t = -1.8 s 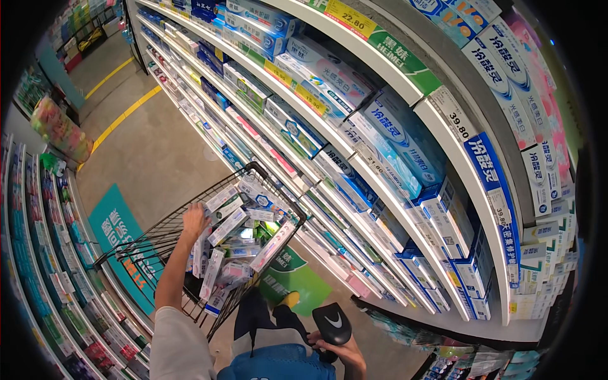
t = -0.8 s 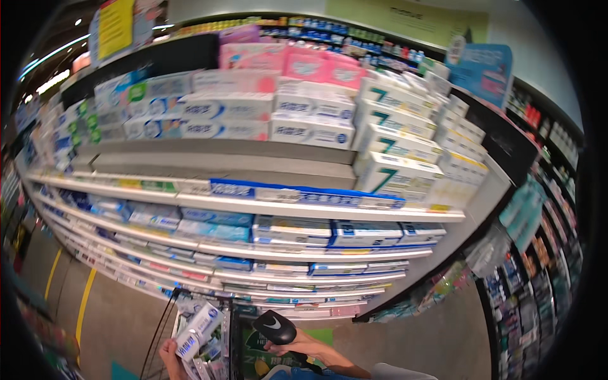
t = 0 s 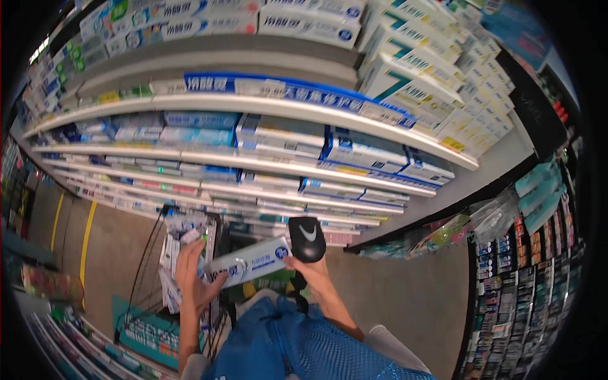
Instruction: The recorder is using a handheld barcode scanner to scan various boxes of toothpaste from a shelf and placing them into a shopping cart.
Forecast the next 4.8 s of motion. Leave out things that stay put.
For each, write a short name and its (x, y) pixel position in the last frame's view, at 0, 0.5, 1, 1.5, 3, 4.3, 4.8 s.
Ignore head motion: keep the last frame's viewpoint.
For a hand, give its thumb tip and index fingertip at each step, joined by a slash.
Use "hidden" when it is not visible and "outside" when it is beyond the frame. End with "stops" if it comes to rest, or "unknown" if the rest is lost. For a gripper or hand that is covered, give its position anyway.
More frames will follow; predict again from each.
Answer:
black handheld barcode scanner: (307, 240) (298, 251) (280, 270) (274, 280) (267, 285) (296, 265) (312, 262)
white and blue toothpaste box with teal and yellow back: (249, 262) (213, 256) (184, 237) (209, 247) (198, 256) (272, 47) (291, 49)
left hand: (222, 274)/(205, 243) (229, 285)/(218, 253) (180, 255)/(191, 221) (210, 254)/(206, 238) (177, 241)/(210, 244) (259, 78)/(245, 31) (292, 75)/(294, 30)
right hand: (285, 260)/(290, 244) (280, 275)/(280, 247) (272, 303)/(262, 276) (272, 309)/(270, 283) (267, 319)/(260, 295) (288, 289)/(283, 267) (302, 284)/(298, 262)

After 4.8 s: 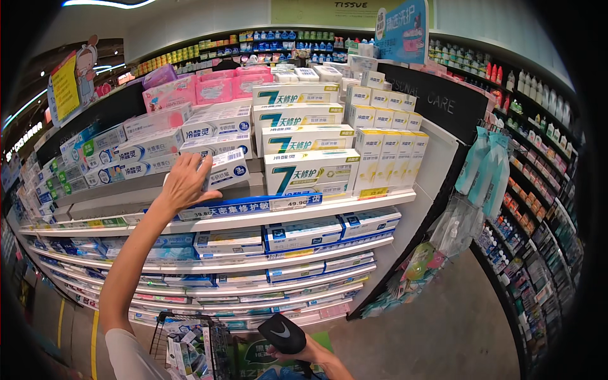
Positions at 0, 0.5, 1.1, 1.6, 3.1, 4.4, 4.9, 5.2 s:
black handheld barcode scanner: (282, 335) (286, 332) (278, 333) (287, 332) (293, 336) (234, 351) (250, 348) (244, 356)
white and blue toothpaste box with teal and yellow back: (211, 174) (212, 174) (183, 180) (189, 180) (220, 172) (226, 171) stops
left hand: (219, 193)/(208, 158) (218, 190)/(212, 159) (189, 198)/(178, 167) (195, 195)/(184, 169) (225, 183)/(223, 158) (210, 372)/(201, 368) (234, 379)/(222, 376) outside
right hand: (276, 354)/(271, 338) (280, 351)/(275, 333) (274, 354)/(268, 337) (279, 353)/(275, 334) (284, 359)/(284, 329) (239, 371)/(232, 360) (250, 372)/(243, 360) (246, 378)/(241, 367)

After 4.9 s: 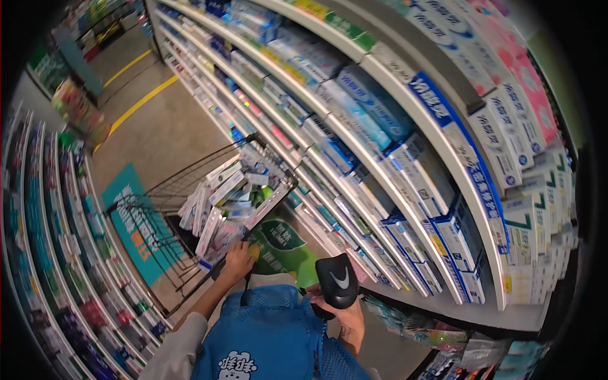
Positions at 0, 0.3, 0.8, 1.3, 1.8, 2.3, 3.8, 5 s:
black handheld barcode scanner: (337, 281) (320, 279) (301, 274) (309, 273) (313, 276) (303, 274) (299, 271) (283, 286)
white and blue toothpaste box with green and yellow back: (226, 188) (226, 188) (226, 188) (226, 188) (226, 189) (223, 186) (233, 190) (299, 216)
left hand: (252, 256)/(246, 244) (249, 269)/(245, 263) (222, 250)/(220, 248) (221, 216)/(214, 206) (220, 202)/(216, 196) (221, 200)/(215, 192) (229, 186)/(244, 190) (299, 207)/(297, 196)
right hand: (313, 301)/(315, 281) (299, 300)/(301, 282) (282, 297)/(285, 274) (288, 293)/(293, 274) (291, 293)/(296, 276) (282, 291)/(288, 274) (279, 288)/(285, 270) (284, 310)/(286, 288)

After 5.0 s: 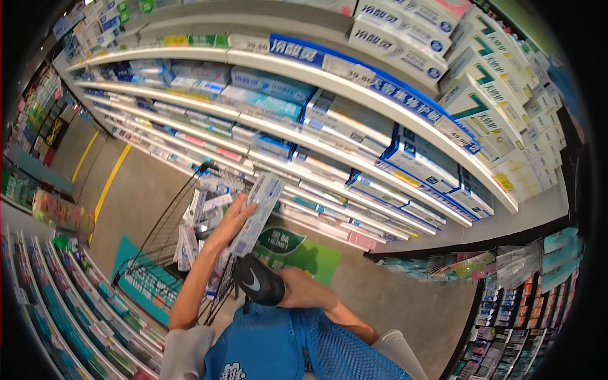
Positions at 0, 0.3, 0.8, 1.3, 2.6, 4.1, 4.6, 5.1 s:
black handheld barcode scanner: (258, 281) (293, 243) (346, 239) (359, 241) (369, 254) (335, 250) (328, 246) (284, 238)
white and blue toothpaste box with green and yellow back: (257, 214) (253, 221) (288, 229) (287, 240) (387, 70) (390, 74) stops
left hand: (252, 206)/(251, 197) (242, 211)/(256, 210) (260, 215)/(255, 201) (296, 249)/(297, 225) (388, 83)/(391, 67) (363, 136)/(377, 90) (236, 266)/(223, 256) (234, 272)/(230, 278)
right hand: (267, 302)/(264, 282) (276, 267)/(285, 247) (317, 250)/(331, 240) (330, 254)/(343, 235) (346, 263)/(350, 254) (313, 264)/(319, 252) (305, 263)/(310, 251) (267, 260)/(270, 247)

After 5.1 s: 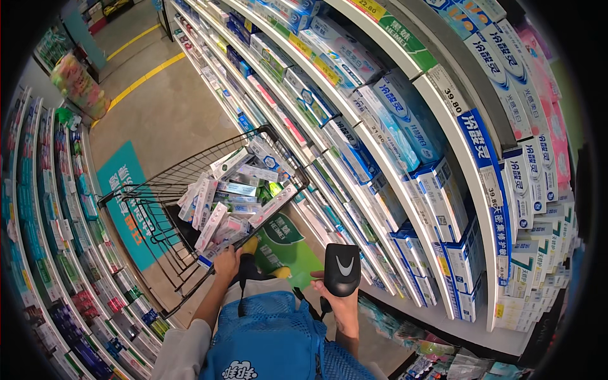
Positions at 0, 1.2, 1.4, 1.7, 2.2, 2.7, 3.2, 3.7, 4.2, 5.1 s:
black handheld barcode scanner: (342, 270) (333, 261) (327, 260) (318, 263) (319, 258) (327, 262) (330, 266) (328, 270) (325, 270) (369, 273)
white and pink toothpaste box: (211, 227) (207, 205) (208, 206) (207, 205) (211, 195) (215, 198) (209, 193) (205, 191) (205, 191) hidden
white toothpaste box with green leafy back: (231, 162) (231, 162) (231, 162) (231, 162) (231, 162) (231, 162) (231, 162) (224, 152) (222, 144) (287, 236)
left hand: (241, 249)/(232, 252) (206, 222)/(194, 213) (206, 228)/(197, 218) (205, 227)/(197, 220) (201, 204)/(206, 210) (203, 204)/(208, 213) (204, 211)/(196, 206) (227, 157)/(222, 146) (226, 143)/(220, 139) (295, 242)/(276, 201)
right hand: (315, 283)/(322, 269) (306, 271)/(314, 260) (300, 271)/(306, 260) (294, 274)/(299, 264) (294, 271)/(299, 261) (302, 273)/(308, 261) (307, 276)/(311, 268) (306, 277)/(308, 274) (303, 277)/(307, 272) (347, 271)/(360, 261)

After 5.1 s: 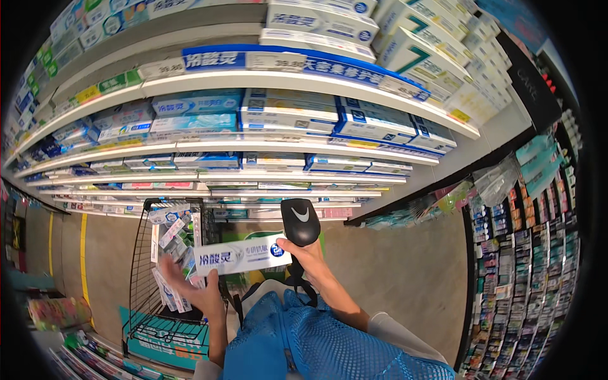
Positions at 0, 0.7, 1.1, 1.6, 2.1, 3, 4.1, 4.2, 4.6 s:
black handheld barcode scanner: (300, 223) (317, 261) (321, 265) (324, 257) (327, 249) (336, 231) (336, 213) (325, 231) (316, 230)
white toothpaste box with green leafy back: (242, 255) (254, 243) (257, 245) (253, 233) (265, 226) (258, 203) (248, 198) (239, 189) (244, 184)
left hand: (214, 266)/(179, 255) (266, 241)/(259, 232) (243, 217)/(269, 222) (252, 218)/(257, 212) (268, 235)/(257, 208) (266, 203)/(281, 188) (249, 208)/(255, 194) (238, 194)/(245, 178) (243, 187)/(249, 173)
right hand: (278, 243)/(285, 223) (312, 288)/(311, 270) (317, 293)/(313, 273) (316, 285)/(314, 268) (318, 276)/(316, 260) (338, 251)/(320, 246) (316, 234)/(313, 217) (314, 257)/(306, 230) (306, 259)/(294, 235)

